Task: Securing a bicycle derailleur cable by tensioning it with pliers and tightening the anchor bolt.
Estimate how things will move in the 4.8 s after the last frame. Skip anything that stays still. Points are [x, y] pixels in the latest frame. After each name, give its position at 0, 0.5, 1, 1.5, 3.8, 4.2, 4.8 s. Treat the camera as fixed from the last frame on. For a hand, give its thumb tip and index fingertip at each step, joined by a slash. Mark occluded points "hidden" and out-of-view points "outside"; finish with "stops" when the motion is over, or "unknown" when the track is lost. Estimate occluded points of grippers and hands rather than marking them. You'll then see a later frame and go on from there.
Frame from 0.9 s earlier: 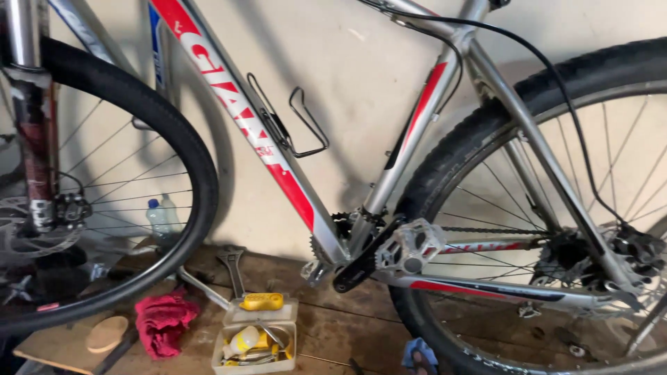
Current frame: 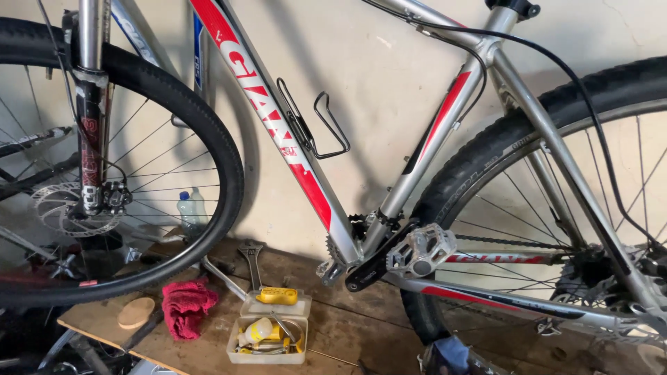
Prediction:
red-handled pliers: hidden hidden outside hidden [348, 325] [349, 334] [349, 334]
blue cloth: hidden outside outside outside [355, 350] [379, 359] [379, 359]

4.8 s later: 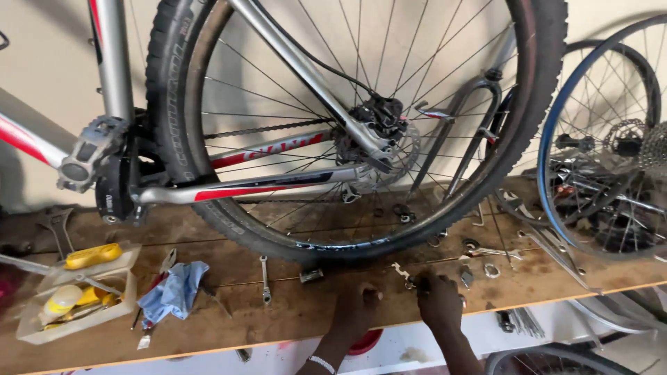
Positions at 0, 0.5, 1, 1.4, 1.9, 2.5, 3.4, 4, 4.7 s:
folding hex key multi-tool: [422, 283] [418, 231] [411, 219] [401, 221] [410, 225] [440, 227] [436, 233] [389, 197] [405, 160]
left hand: [377, 292]/[380, 293] [409, 238]/[410, 232] [398, 219]/[398, 219] [396, 221]/[393, 192] [386, 202]/[394, 199] [410, 230]/[414, 223] [406, 232]/[403, 228] [384, 195]/[384, 189] [342, 99]/[325, 99]
right hand: [420, 292]/[421, 276] [427, 238]/[421, 222] [404, 243]/[410, 225] [416, 237]/[414, 225] [434, 224]/[443, 205] [489, 190]/[454, 196] [469, 198]/[452, 202] [418, 154]/[372, 175] [419, 139]/[397, 140]

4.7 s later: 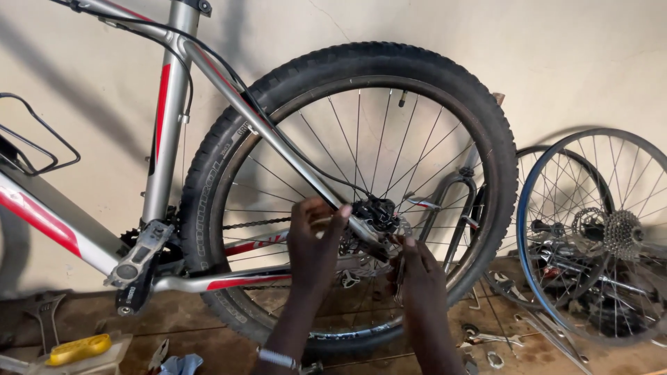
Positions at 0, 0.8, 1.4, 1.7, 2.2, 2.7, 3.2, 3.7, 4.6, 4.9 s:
folding hex key multi-tool: [400, 260] [359, 233] [355, 230] [363, 222] [377, 267] [374, 266] [371, 264] [394, 259] [386, 256] [382, 254]
left hand: [347, 212]/[332, 209] [344, 202]/[347, 200] [341, 203]/[345, 202] [341, 205]/[346, 204] [345, 207]/[348, 205] [343, 233]/[352, 245] [350, 240]/[384, 239] [379, 252]/[391, 250] [374, 256]/[392, 239] [366, 239]/[384, 245]
right hand: [410, 242]/[391, 241] [371, 229]/[370, 243] [363, 230]/[367, 242] [360, 233]/[372, 240] [363, 254]/[371, 253] [366, 250]/[386, 246] [362, 273]/[356, 232] [387, 269]/[412, 243] [377, 256]/[398, 257] [373, 263]/[387, 248]

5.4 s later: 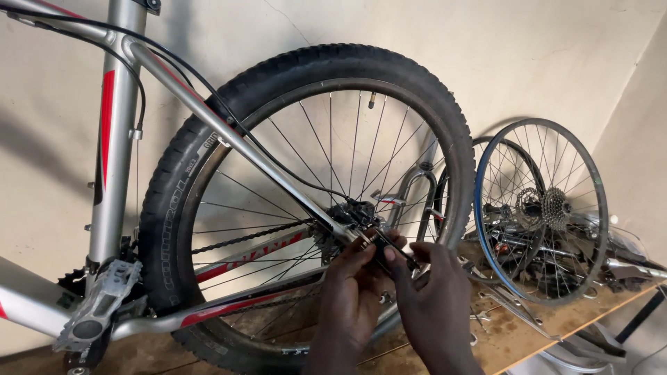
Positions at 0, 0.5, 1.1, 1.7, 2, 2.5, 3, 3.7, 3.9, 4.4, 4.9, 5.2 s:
folding hex key multi-tool: [390, 253] [383, 258] [386, 257] [390, 254] [389, 260] [385, 249] [381, 252] [374, 261] [383, 257] [388, 257] [371, 261] [384, 257]
left hand: [373, 249]/[377, 235] [366, 233]/[385, 246] [366, 247]/[380, 244] [366, 245]/[374, 235] [362, 242]/[382, 240] [356, 249]/[362, 241] [364, 246]/[374, 242] [352, 235]/[370, 240] [364, 234]/[372, 240] [363, 233]/[371, 232] [352, 235]/[362, 235] [358, 243]/[370, 236]
right hand: [388, 254]/[405, 252] [378, 262]/[375, 241] [379, 260]/[380, 268] [392, 263]/[408, 231] [381, 273]/[372, 278] [384, 246]/[382, 245] [369, 263]/[399, 235] [394, 287]/[365, 244] [381, 266]/[388, 232] [377, 257]/[384, 245] [365, 271]/[363, 245] [367, 258]/[385, 263]

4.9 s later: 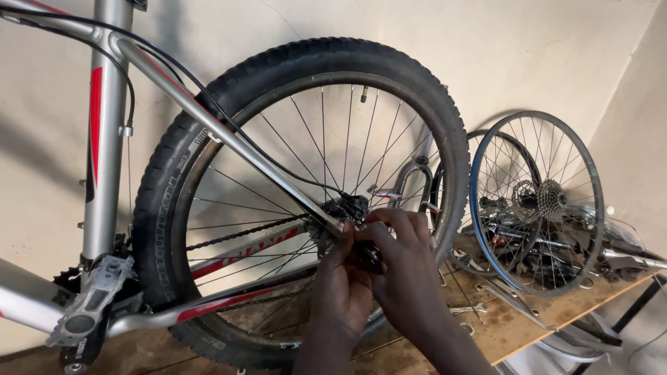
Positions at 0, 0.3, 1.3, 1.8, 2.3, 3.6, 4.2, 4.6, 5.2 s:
folding hex key multi-tool: [366, 253] [379, 249] [379, 242] [370, 246] [382, 242] [414, 249] [398, 257] [395, 256] [385, 254]
left hand: [347, 227]/[357, 227] [353, 236]/[365, 229] [352, 233]/[361, 228] [350, 237]/[358, 231] [348, 225]/[361, 228] [352, 230]/[350, 223] [349, 264]/[359, 258] [361, 273]/[362, 267] [369, 246]/[377, 239]
right hand: [359, 263]/[357, 237] [361, 249]/[380, 255] [376, 257]/[380, 236] [348, 268]/[380, 210] [376, 265]/[369, 229] [398, 252]/[397, 258] [389, 245]/[384, 264] [383, 242]/[381, 265] [386, 238]/[387, 267]

